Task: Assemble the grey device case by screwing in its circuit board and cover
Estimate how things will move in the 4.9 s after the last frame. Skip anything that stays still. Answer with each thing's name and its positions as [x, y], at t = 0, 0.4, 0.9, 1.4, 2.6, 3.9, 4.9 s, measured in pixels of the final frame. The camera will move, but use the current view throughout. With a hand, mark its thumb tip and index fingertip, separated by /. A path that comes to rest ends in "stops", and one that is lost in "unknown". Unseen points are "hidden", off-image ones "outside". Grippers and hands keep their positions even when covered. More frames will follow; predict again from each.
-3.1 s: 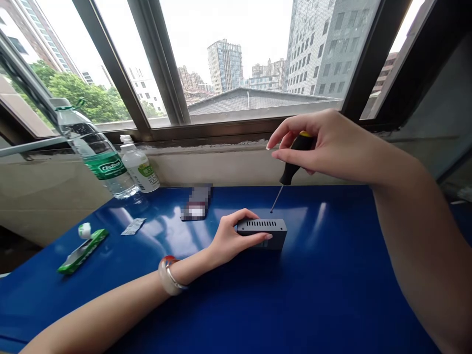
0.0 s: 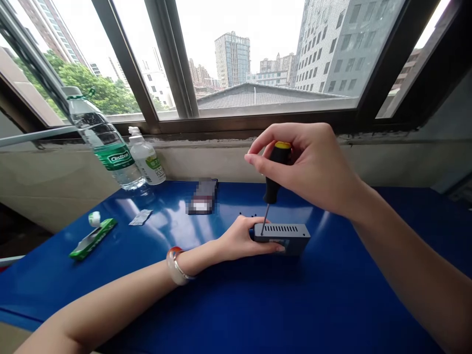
black and yellow screwdriver: [274, 184] [275, 183] [279, 180] [284, 177] [273, 183] [258, 186] [271, 182]
right hand: [252, 161]/[252, 161] [257, 161]/[255, 163] [262, 160]/[258, 161] [267, 157]/[267, 158] [252, 159]/[256, 164] [250, 157]/[255, 151] [273, 157]/[277, 157]

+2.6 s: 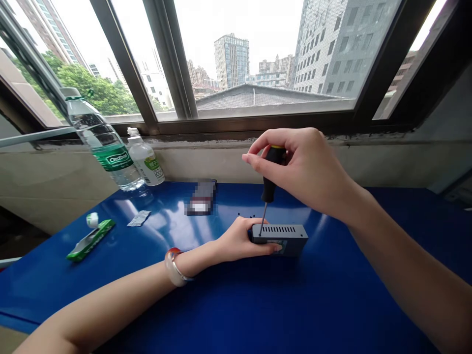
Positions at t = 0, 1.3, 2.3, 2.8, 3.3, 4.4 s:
black and yellow screwdriver: [270, 184] [255, 187] [267, 184] [273, 183] [281, 186] [273, 186]
left hand: [280, 251]/[273, 243] [282, 257]/[278, 246] [284, 256]/[279, 246] [275, 224]/[282, 219] [282, 226]/[272, 224] [278, 221]/[277, 219]
right hand: [249, 160]/[253, 165] [247, 159]/[252, 152] [269, 159]/[273, 158] [279, 157]/[265, 146] [267, 164]/[253, 156] [263, 170]/[246, 134]

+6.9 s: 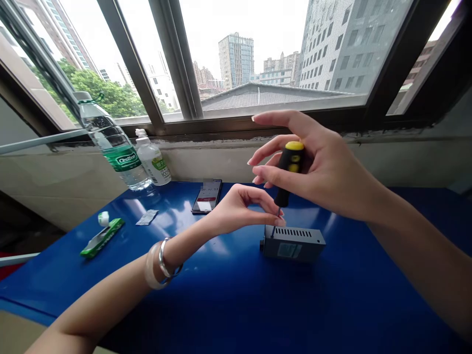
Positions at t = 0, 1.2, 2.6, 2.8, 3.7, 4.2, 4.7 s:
black and yellow screwdriver: [285, 186] [295, 168] [320, 133] [321, 153] [322, 218] [319, 230] [339, 209]
grey metal case cover: [294, 244] [294, 244] [294, 244] [298, 249] [310, 260] [296, 258] [296, 252]
tiny black screw: [272, 236] [272, 208] hidden [270, 217] stops
left hand: [286, 229]/[279, 222] [277, 215]/[273, 214] [276, 215]/[279, 217] [291, 267]/[285, 250] [296, 292]/[302, 247] [280, 294]/[263, 250] [283, 290]/[268, 251]
right hand: [262, 175]/[252, 124] [284, 140]/[282, 100] [337, 110]/[330, 109] unknown

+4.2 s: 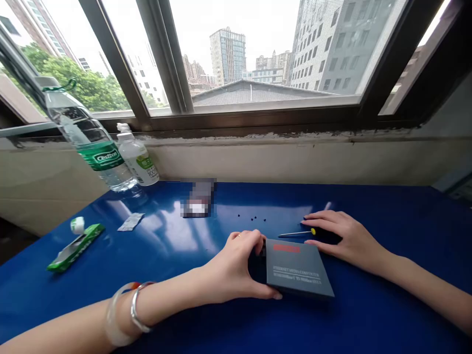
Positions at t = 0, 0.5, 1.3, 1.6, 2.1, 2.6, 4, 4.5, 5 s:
black and yellow screwdriver: [316, 232] [336, 210] [326, 242] [325, 241] [325, 241] [327, 221] [299, 216] [296, 218] [297, 220]
grey metal case cover: [296, 267] [296, 264] [291, 259] [283, 258] [235, 258] [214, 253] stops
case base with green circuit board: hidden [328, 266] [321, 259] [318, 261] [298, 263] stops
left hand: [279, 306]/[259, 257] [282, 302]/[265, 257] [274, 292]/[270, 241] [264, 290]/[261, 242] [216, 281]/[222, 236] [251, 285]/[246, 221] [288, 294]/[276, 233] stops
right hand: [308, 241]/[302, 223] [328, 213]/[322, 213] [325, 280]/[298, 242] [327, 283]/[303, 246] [327, 281]/[302, 244] [327, 236]/[311, 218] [278, 204]/[303, 207] [277, 205]/[299, 210] [276, 208]/[301, 211]

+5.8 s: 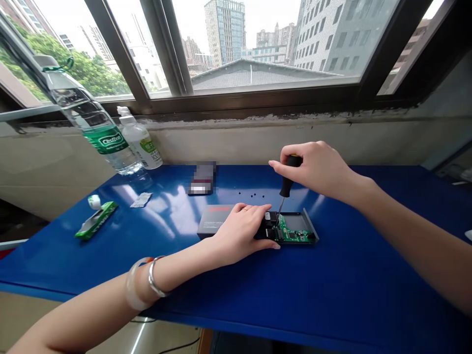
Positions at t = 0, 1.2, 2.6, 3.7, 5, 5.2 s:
black and yellow screwdriver: [288, 182] [289, 191] [288, 196] [288, 190] [289, 192] [292, 191]
left hand: [280, 248]/[272, 209] [281, 243]/[274, 208] [289, 214]/[275, 216] [290, 215]/[285, 217] [292, 211]/[292, 209] [291, 213]/[290, 216]
right hand: [272, 166]/[289, 173] [276, 188]/[277, 185] [275, 194]/[261, 182] [280, 186]/[269, 183] stops

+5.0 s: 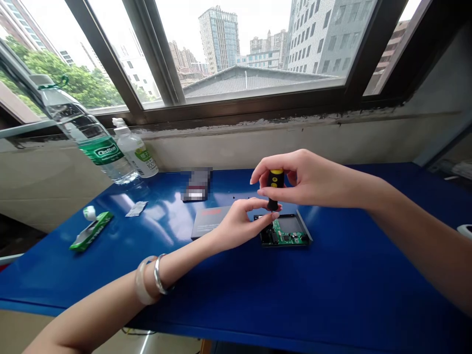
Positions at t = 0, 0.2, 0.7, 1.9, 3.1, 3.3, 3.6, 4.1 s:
black and yellow screwdriver: [274, 197] [276, 196] [276, 197] [278, 187] [316, 181] [310, 190] [304, 197] [302, 198]
tiny black screw: hidden hidden hidden [275, 212] [270, 198] [272, 199] [273, 198] [274, 194]
left hand: [280, 215]/[282, 213] [279, 218]/[280, 220] [280, 221]/[280, 225] [277, 221]/[279, 220] [268, 200]/[272, 194] [271, 201]/[274, 195] [287, 211]/[294, 205] [286, 249]/[294, 215]
right hand: [265, 194]/[256, 190] [264, 193]/[255, 188] [261, 195]/[251, 185] [268, 186]/[250, 157] [302, 181]/[293, 174] [298, 192]/[290, 187] [294, 200]/[291, 199] [292, 202]/[291, 201]

